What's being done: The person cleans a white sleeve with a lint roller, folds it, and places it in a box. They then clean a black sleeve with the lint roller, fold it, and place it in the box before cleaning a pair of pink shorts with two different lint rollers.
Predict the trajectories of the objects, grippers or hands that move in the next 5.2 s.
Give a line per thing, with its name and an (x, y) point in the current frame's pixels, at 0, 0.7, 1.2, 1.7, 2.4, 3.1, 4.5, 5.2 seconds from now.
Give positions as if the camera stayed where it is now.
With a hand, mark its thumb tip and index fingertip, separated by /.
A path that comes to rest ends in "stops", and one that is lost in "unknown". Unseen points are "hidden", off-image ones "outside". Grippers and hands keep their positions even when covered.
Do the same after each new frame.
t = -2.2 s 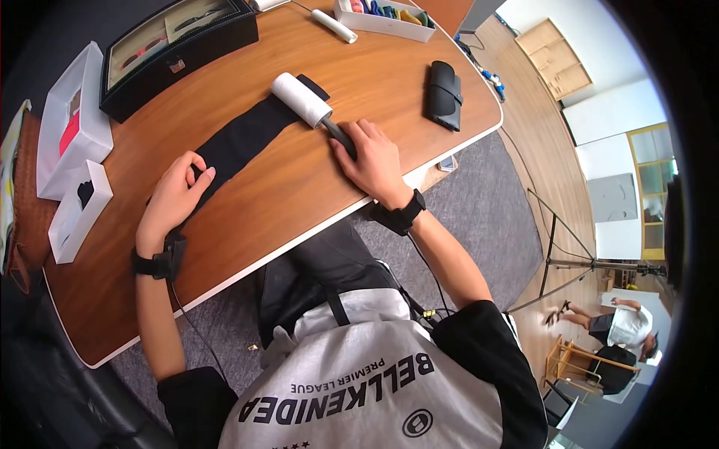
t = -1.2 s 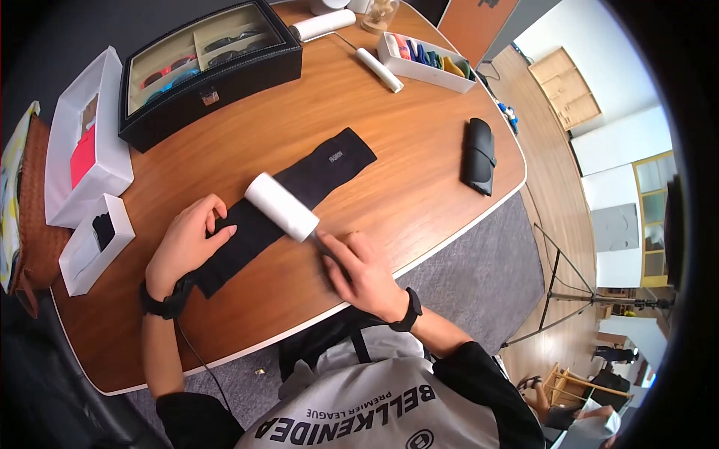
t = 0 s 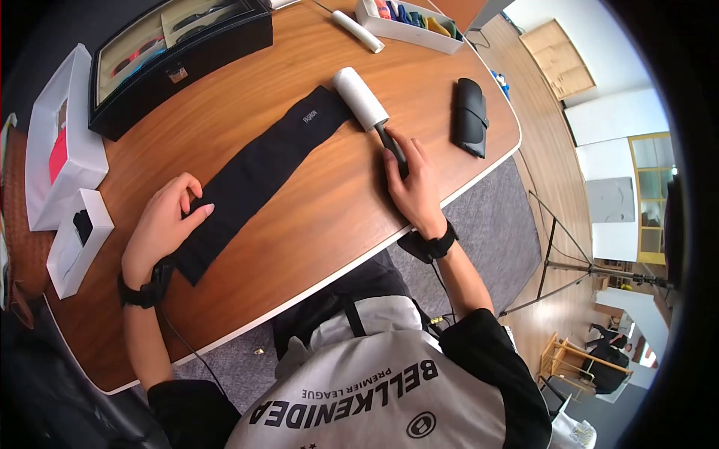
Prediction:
white lint roller with dark gray handle: (370, 111) (374, 120) (374, 122) (368, 120) (356, 118) (336, 128) (387, 104) (283, 194)
black fabric arm sleeve: (254, 175) (246, 175) (246, 176) (248, 179) (250, 179) (243, 186) (242, 186) (236, 198)
right hand: (389, 155)/(388, 133) (389, 157)/(391, 136) (389, 159)/(390, 138) (384, 160)/(387, 137) (380, 166)/(379, 141) (367, 172)/(360, 149) (406, 147)/(406, 125) (331, 227)/(322, 201)

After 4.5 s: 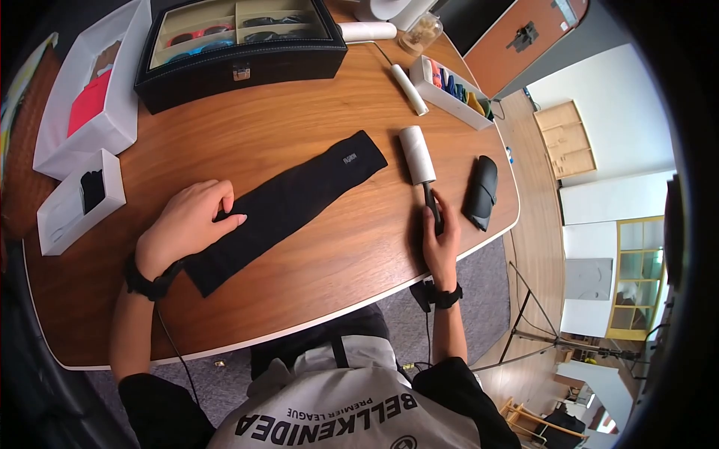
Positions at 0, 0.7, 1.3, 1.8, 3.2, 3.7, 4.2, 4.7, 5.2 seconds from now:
white lint roller with dark gray handle: (421, 168) (315, 226) (401, 174) (307, 221) (334, 207) (391, 180) (306, 230) (405, 176) (317, 221)
black fabric arm sleeve: (279, 208) (269, 217) (277, 208) (272, 216) (277, 211) (279, 209) (267, 219) (279, 208) (271, 214)
right hand: (427, 210)/(432, 190) (352, 267)/(351, 243) (411, 220)/(415, 200) (342, 267)/(339, 240) (365, 255)/(364, 231) (400, 232)/(406, 210) (343, 277)/(338, 252) (407, 224)/(411, 204) (358, 265)/(353, 240)

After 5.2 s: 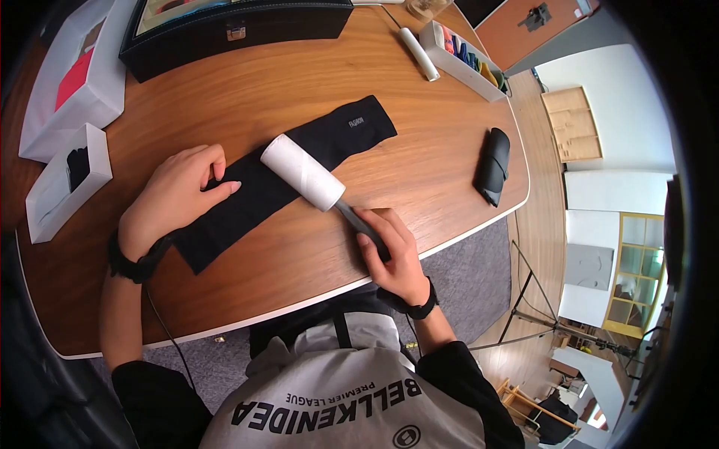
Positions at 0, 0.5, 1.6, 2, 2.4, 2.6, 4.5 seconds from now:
white lint roller with dark gray handle: (319, 187) (417, 136) (390, 145) (413, 142) (362, 162) (308, 193) (411, 144)
right hand: (363, 237)/(359, 209) (421, 187)/(425, 167) (409, 199)/(411, 178) (422, 197)/(428, 175) (384, 224)/(389, 197) (347, 249)/(344, 220) (418, 201)/(422, 177)

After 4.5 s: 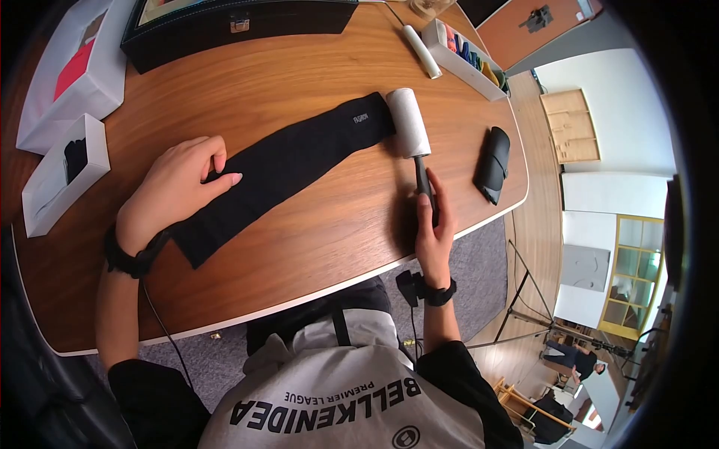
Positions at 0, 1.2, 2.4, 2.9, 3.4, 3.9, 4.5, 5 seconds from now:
white lint roller with dark gray handle: (413, 140) (407, 136) (418, 140) (360, 166) (360, 160) (397, 146) (350, 173) (310, 200)
black fabric arm sleeve: (276, 167) (276, 167) (277, 167) (277, 167) (278, 167) (281, 164) (343, 153) (360, 152)
left hand: (229, 179)/(207, 170) (231, 179)/(207, 170) (231, 178)/(207, 169) (230, 177)/(208, 168) (230, 177)/(207, 168) (234, 177)/(212, 169) (282, 192)/(261, 186) (308, 225)/(274, 246)
right hand: (420, 197)/(424, 173) (419, 190)/(423, 165) (424, 194)/(430, 170) (379, 231)/(382, 200) (386, 217)/(386, 187) (409, 206)/(416, 177) (361, 244)/(371, 207) (360, 269)/(353, 247)

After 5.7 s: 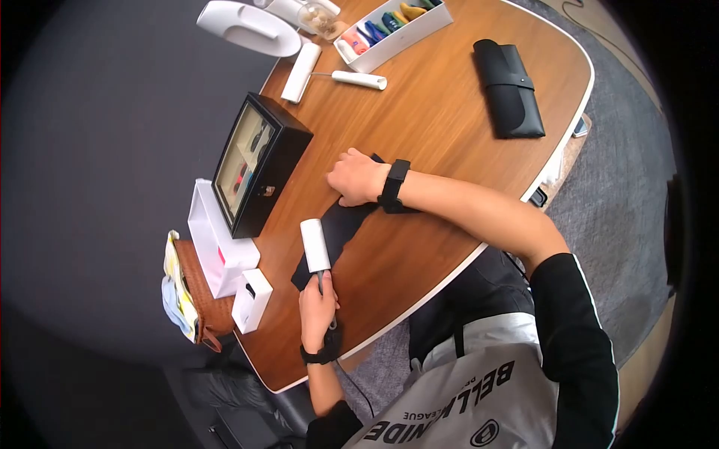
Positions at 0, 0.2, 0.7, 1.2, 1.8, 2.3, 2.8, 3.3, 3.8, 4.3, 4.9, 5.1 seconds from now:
white lint roller with dark gray handle: (318, 258) (317, 239) (324, 227) (280, 263) (331, 250) (291, 276) (332, 249) (288, 296) (315, 305) (289, 287) stops
black fabric arm sleeve: (338, 223) (348, 206) (344, 197) (338, 205) (342, 201) (341, 216) (340, 217) (343, 227) (344, 226) (338, 222) (336, 213) (335, 215)
left hand: (327, 272)/(333, 285) (323, 254)/(327, 265) (327, 246)/(331, 253) (290, 274)/(288, 283) (334, 271)/(328, 278) (299, 292)/(296, 299) (334, 271)/(329, 279) (296, 309)/(295, 315) (319, 321)/(316, 328) (296, 301)/(293, 304) (295, 299)/(293, 307) (293, 302)/(291, 310)
right hand: (344, 197)/(343, 187) (360, 180)/(359, 174) (358, 165)/(361, 165) (356, 164)/(358, 161) (375, 164)/(374, 154) stops

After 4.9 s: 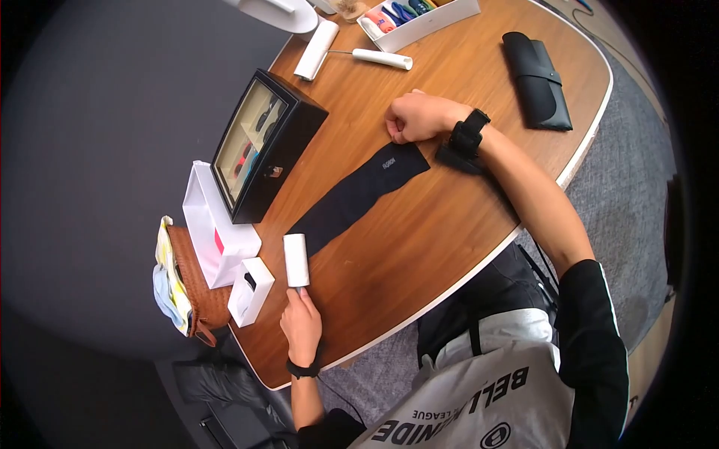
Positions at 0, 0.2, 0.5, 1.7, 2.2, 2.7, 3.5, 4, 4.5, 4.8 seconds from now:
white lint roller with dark gray handle: (298, 273) (293, 277) (302, 262) (330, 248) (290, 275) (303, 285) (287, 251) (337, 238) (293, 270) (312, 286)
left hand: (302, 291)/(299, 300) (299, 294)/(296, 302) (309, 281)/(306, 287) (343, 272)/(338, 282) (304, 294)/(302, 303) (318, 305)/(314, 314) (300, 276)/(295, 285) (348, 266)/(340, 276) (307, 293)/(302, 301) (321, 307)/(316, 317)

